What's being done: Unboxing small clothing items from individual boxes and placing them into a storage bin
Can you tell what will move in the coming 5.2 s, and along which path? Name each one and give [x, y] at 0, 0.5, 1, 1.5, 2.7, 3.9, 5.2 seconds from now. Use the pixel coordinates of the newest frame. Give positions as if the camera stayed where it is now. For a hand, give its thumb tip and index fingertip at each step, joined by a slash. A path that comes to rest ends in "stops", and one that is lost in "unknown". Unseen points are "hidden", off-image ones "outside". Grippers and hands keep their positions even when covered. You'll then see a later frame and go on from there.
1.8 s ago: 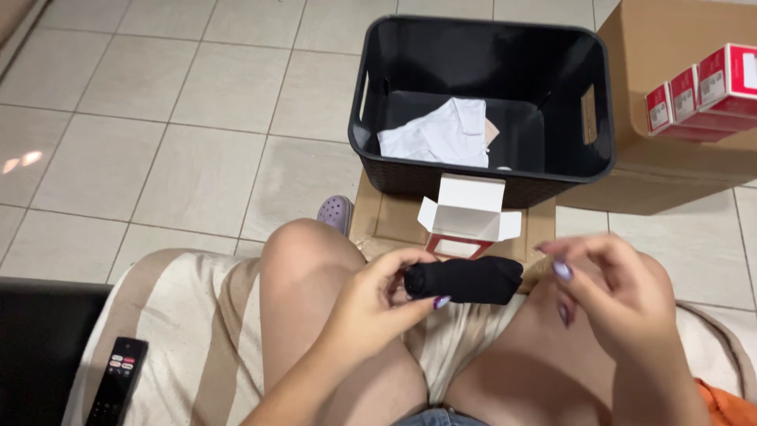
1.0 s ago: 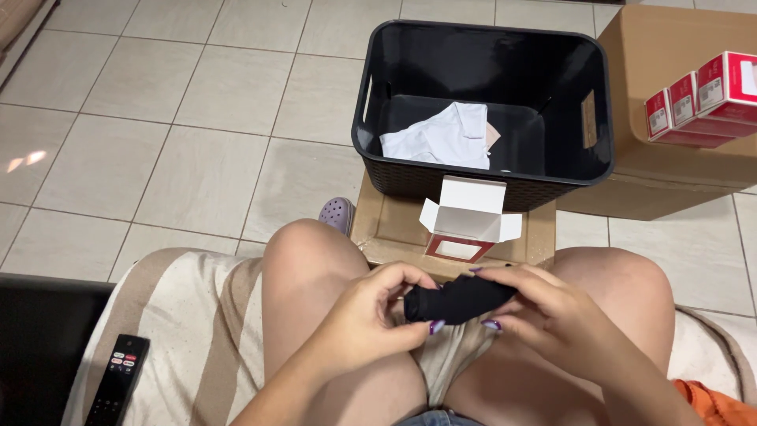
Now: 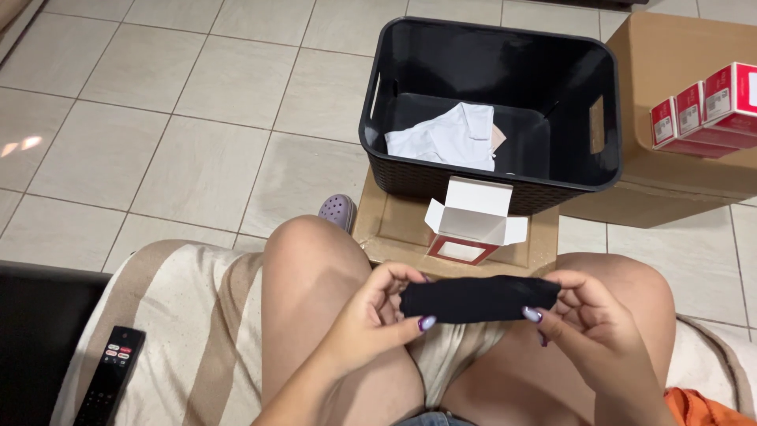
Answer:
black underwear: [479, 299] [465, 343] [477, 311] [483, 314] [458, 344] [493, 328] [478, 296]
left hand: [426, 321]/[420, 284] [467, 341]/[470, 279] [449, 320]/[457, 288] [451, 299]/[450, 280] [420, 268]/[447, 259] [474, 329]/[469, 283] [456, 283]/[450, 262]
right hand: [537, 322]/[539, 286] [497, 339]/[483, 270] [518, 322]/[501, 292] [511, 329]/[497, 277] [522, 383]/[502, 368] [498, 315]/[496, 292] [489, 299]/[480, 258]

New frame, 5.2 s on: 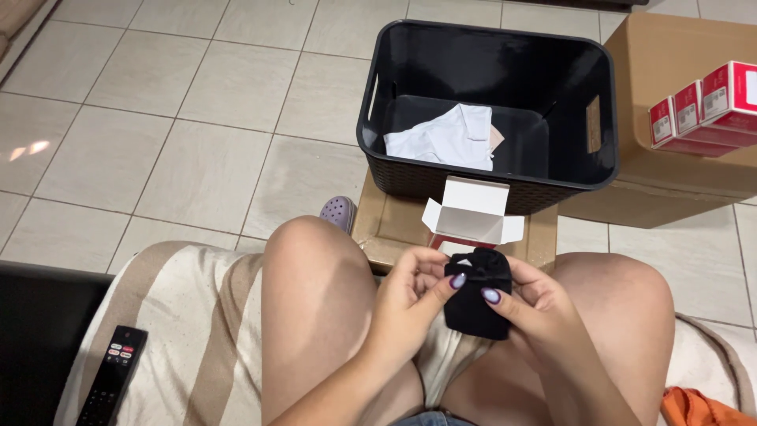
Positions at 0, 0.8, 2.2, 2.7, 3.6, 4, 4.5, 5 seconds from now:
black underwear: [478, 293] [489, 336] [505, 240] [475, 221] [461, 235] [458, 238] [507, 233] [484, 259]
red windowed product box: [468, 227] [468, 227] [468, 227] [464, 233] [468, 241] [470, 240] stops
left hand: [455, 280]/[450, 259] [447, 321]/[479, 301] [409, 239]/[407, 218] [439, 241]/[439, 219] [448, 242]/[451, 215] [455, 247]/[449, 221] [446, 264]/[427, 216] [431, 233]/[431, 207]
right hand: [489, 296]/[480, 255] [490, 309]/[488, 311] [523, 246]/[532, 240] [489, 219]/[490, 216] [480, 233]/[473, 230] [477, 241]/[468, 233] [518, 243]/[519, 233] [516, 265]/[514, 252]

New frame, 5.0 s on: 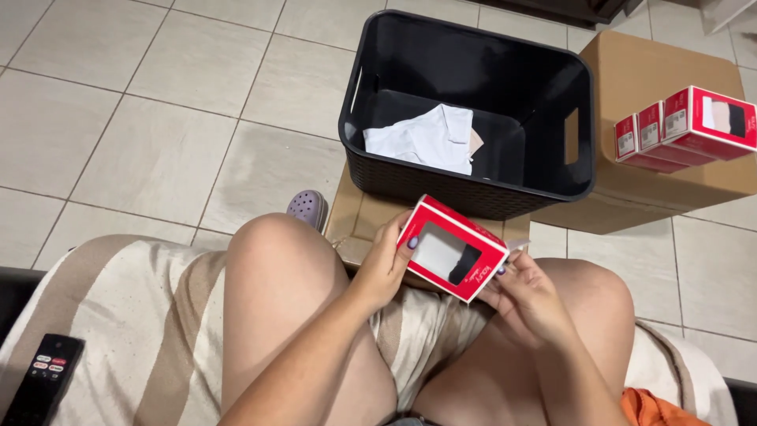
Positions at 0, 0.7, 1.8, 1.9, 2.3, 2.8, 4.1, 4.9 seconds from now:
black underwear: [465, 264] [449, 271] [438, 266] [440, 267] [442, 276] [438, 273] [444, 270] [438, 267]
red windowed product box: [454, 250] [449, 261] [457, 272] [458, 274] [460, 276] [458, 281] [462, 275] [460, 272]
left hand: [415, 237]/[414, 209] [405, 247]/[409, 220] [412, 259]/[419, 230] [412, 260]/[420, 232] stops
right hand: [496, 271]/[495, 258] [535, 303]/[469, 257] [503, 325]/[449, 277] [494, 330]/[447, 283] [497, 329]/[460, 280] [475, 356]/[438, 297] [482, 342]/[462, 281] [534, 331]/[472, 260]

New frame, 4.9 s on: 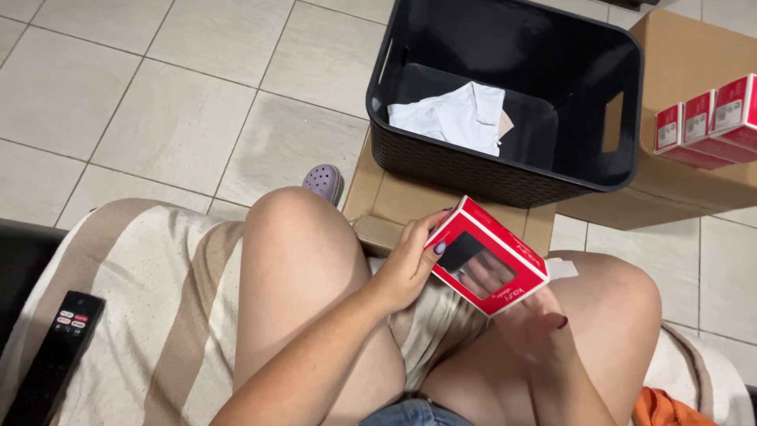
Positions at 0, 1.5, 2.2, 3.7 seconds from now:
red windowed product box: [484, 258] [490, 261] [491, 268] [496, 236]
left hand: [439, 245]/[445, 213] [446, 249]/[448, 220] [448, 254]/[452, 224] [418, 278]/[418, 269]
right hand: [562, 324]/[497, 246] [574, 289]/[489, 245] [571, 314]/[480, 266] [477, 256]/[469, 246]

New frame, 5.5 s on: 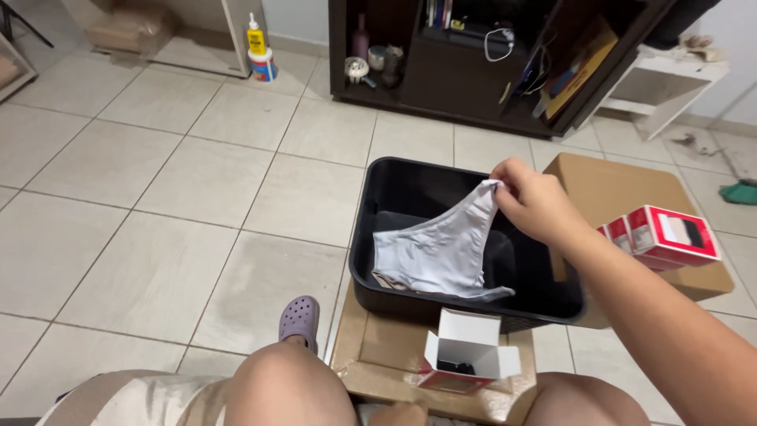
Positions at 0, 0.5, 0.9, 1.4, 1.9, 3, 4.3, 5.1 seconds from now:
white underwear: [444, 251] [537, 317] outside [434, 395] outside outside outside outside
right hand: [498, 191]/[495, 181] [681, 318]/[643, 317] outside/[755, 372] outside outside outside outside outside

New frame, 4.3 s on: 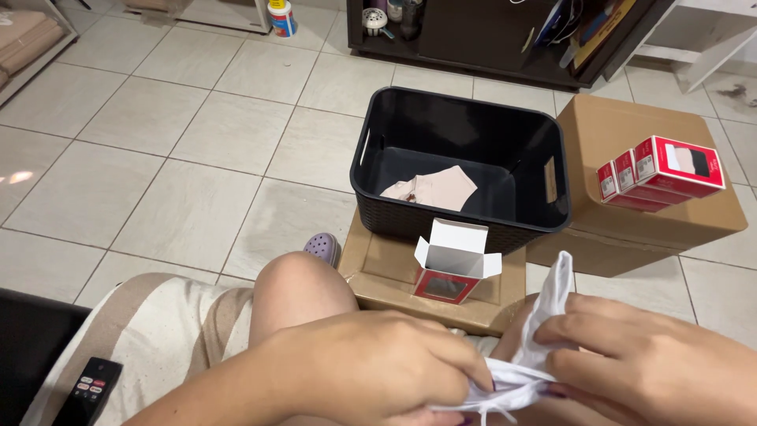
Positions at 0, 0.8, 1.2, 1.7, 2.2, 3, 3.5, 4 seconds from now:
white underwear: [509, 381] [506, 379] [506, 375] [488, 350] [486, 324] [475, 399] [457, 359] [482, 341]
left hand: [451, 420]/[454, 413] [458, 385]/[484, 346] [479, 384]/[460, 362] [469, 332]/[439, 304] [467, 320]/[448, 280] [431, 340]/[421, 343] [433, 317]/[448, 305] [468, 338]/[478, 319]
right hand: [548, 394]/[551, 368] [549, 396]/[563, 381] [564, 425]/[532, 403] [550, 346]/[556, 334] [519, 308]/[506, 307] [520, 393]/[516, 394] [504, 414]/[501, 413] [515, 339]/[497, 336]

